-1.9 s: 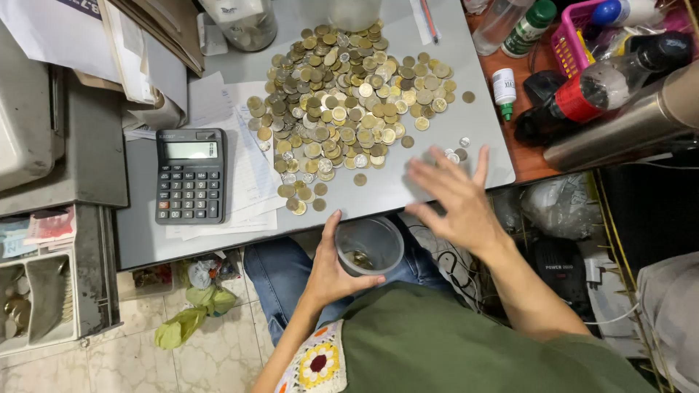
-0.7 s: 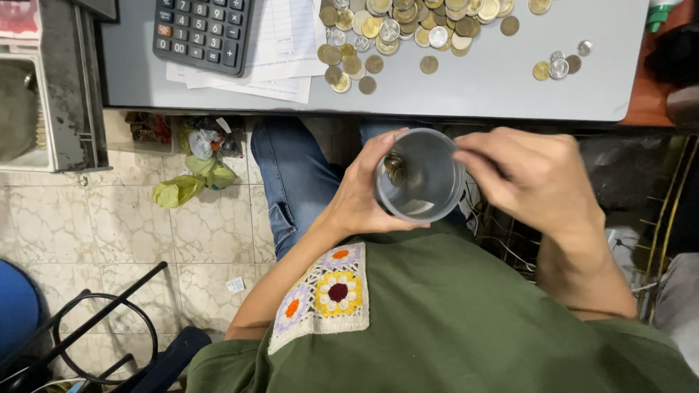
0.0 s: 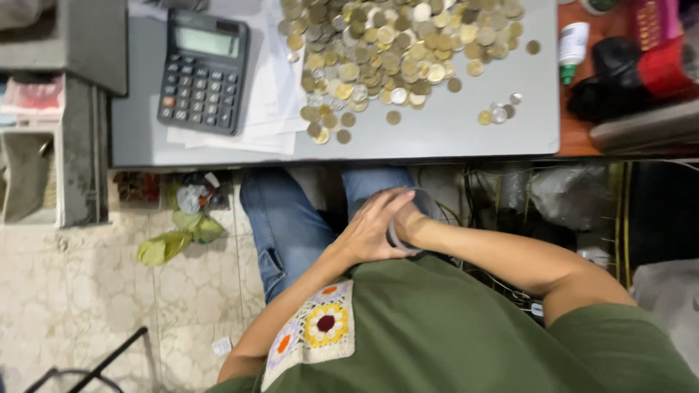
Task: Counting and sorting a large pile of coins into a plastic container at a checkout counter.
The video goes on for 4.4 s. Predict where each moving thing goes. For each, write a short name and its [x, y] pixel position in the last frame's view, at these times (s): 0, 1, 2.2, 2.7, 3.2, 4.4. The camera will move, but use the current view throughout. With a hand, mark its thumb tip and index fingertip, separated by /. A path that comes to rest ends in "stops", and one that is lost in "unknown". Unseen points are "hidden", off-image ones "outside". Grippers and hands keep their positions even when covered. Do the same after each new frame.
clear round plastic container: [410, 219] [396, 209] [398, 208] [401, 206] stops
left hand: [409, 253]/[415, 190] [399, 249]/[367, 166] [397, 251]/[369, 164] [401, 250]/[376, 161] stops
right hand: [366, 229]/[370, 226] [451, 124]/[465, 84] [469, 88]/[501, 52] [475, 116]/[488, 87] [420, 197]/[424, 172] [475, 140]/[474, 130]

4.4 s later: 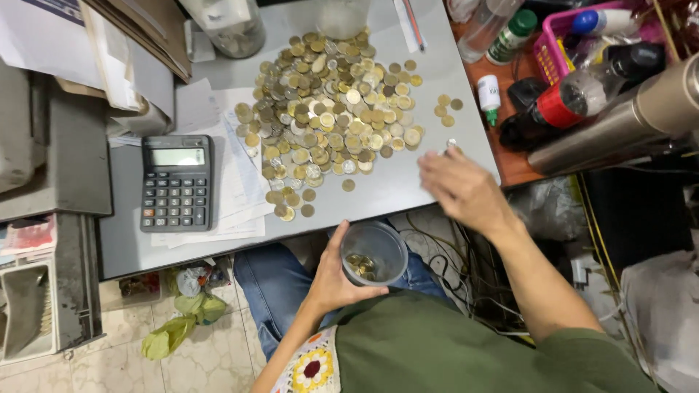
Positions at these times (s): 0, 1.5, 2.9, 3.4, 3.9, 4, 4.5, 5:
clear round plastic container: [374, 254] [374, 254] [371, 253] [373, 252] [369, 254] [370, 254] [367, 251] [358, 250]
left hand: [383, 295]/[341, 218] [385, 293]/[342, 217] [382, 296]/[340, 218] [385, 292]/[341, 218] [381, 293]/[340, 217] [383, 293]/[340, 217] [383, 291]/[336, 217] [375, 288]/[321, 215]
right hand: [421, 184]/[418, 176] [383, 258]/[378, 226] [407, 161]/[406, 128] [390, 237]/[385, 211] [391, 176]/[402, 142] [372, 188]/[380, 147] [371, 258]/[362, 236] [365, 204]/[367, 159]

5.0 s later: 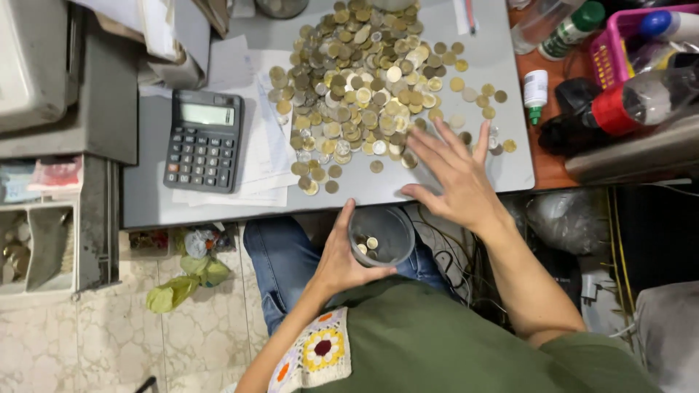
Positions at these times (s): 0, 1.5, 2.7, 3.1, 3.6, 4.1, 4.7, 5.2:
left hand: [394, 275]/[348, 195] [391, 261]/[347, 189] stops
right hand: [398, 189]/[406, 142] [390, 184]/[397, 140] [391, 221]/[385, 190] [404, 201]/[411, 168] [382, 171]/[382, 124] [376, 221]/[366, 176] [396, 242]/[391, 205] [394, 198]/[399, 170]

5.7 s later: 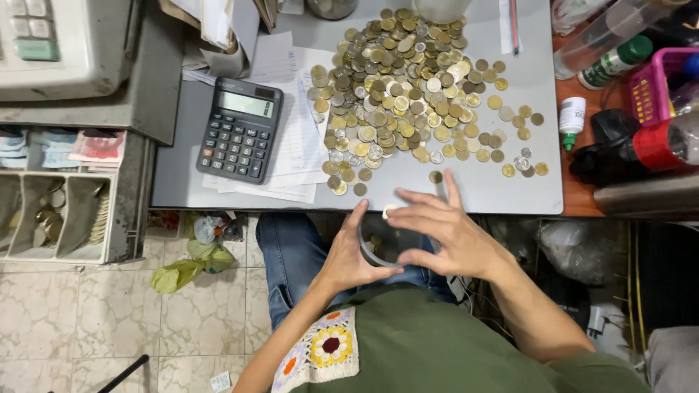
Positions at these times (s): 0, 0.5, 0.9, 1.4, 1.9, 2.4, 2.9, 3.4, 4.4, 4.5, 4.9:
clear round plastic container: [390, 238] [389, 238] [389, 238] [389, 239] [391, 239] [392, 242] [393, 241] [393, 241] [387, 244] [386, 243] [372, 239]
left hand: [400, 273]/[365, 196] [399, 273]/[368, 197] [398, 272]/[367, 196] [400, 273]/[368, 197] [401, 273]/[370, 199] [403, 276]/[370, 197] [403, 276]/[371, 197] [403, 276]/[371, 198] [398, 280]/[363, 199] [397, 278]/[357, 197] [387, 274]/[331, 197]
right hand: [395, 262]/[387, 225] [415, 179]/[427, 143] [422, 174]/[434, 153] [411, 174]/[424, 148] [406, 194]/[411, 177] [381, 225]/[372, 187] [385, 200]/[385, 163] [404, 245]/[398, 223] [396, 213]/[396, 181] [389, 213]/[391, 180] [382, 230]/[380, 202]

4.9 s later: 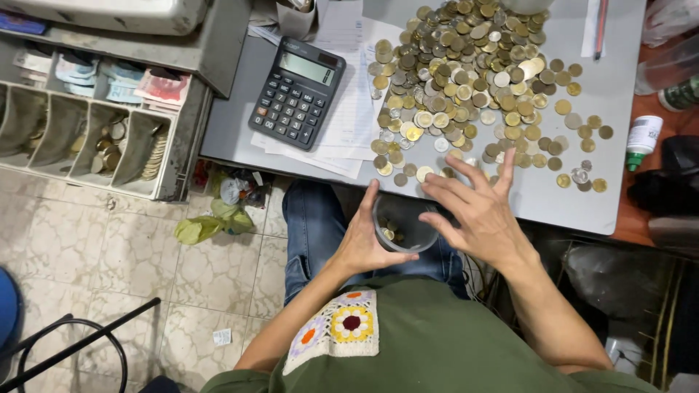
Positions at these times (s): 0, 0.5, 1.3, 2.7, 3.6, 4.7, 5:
clear round plastic container: [405, 223] [408, 226] [412, 227] [411, 228] [414, 231] [387, 222] [392, 222]
left hand: [414, 260]/[372, 174] [416, 263]/[377, 174] [419, 266]/[383, 179] [418, 267]/[392, 181] [418, 268]/[392, 183] [402, 256]/[355, 178] [400, 256]/[357, 176]
right hand: [420, 214]/[422, 187] [416, 181]/[430, 136] [416, 188]/[427, 158] [422, 184]/[424, 151] [452, 174]/[456, 167] [374, 212]/[377, 178] [407, 207]/[401, 195]

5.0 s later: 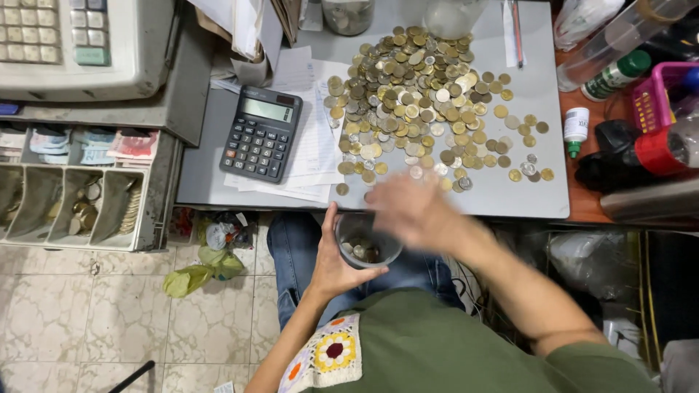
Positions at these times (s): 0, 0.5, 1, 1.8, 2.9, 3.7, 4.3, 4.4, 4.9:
clear round plastic container: [368, 238] [374, 240] [372, 240] [380, 242] [387, 239] stops
left hand: [382, 269]/[329, 200] [385, 274]/[334, 201] [383, 275]/[333, 203] [390, 279]/[343, 203] [395, 273]/[364, 205] stops
right hand: [376, 221]/[369, 211] [417, 144]/[418, 133] [400, 146]/[401, 136] [412, 183]/[408, 179] [474, 122]/[472, 113] [473, 132]/[466, 118] [467, 132]/[464, 118] stops

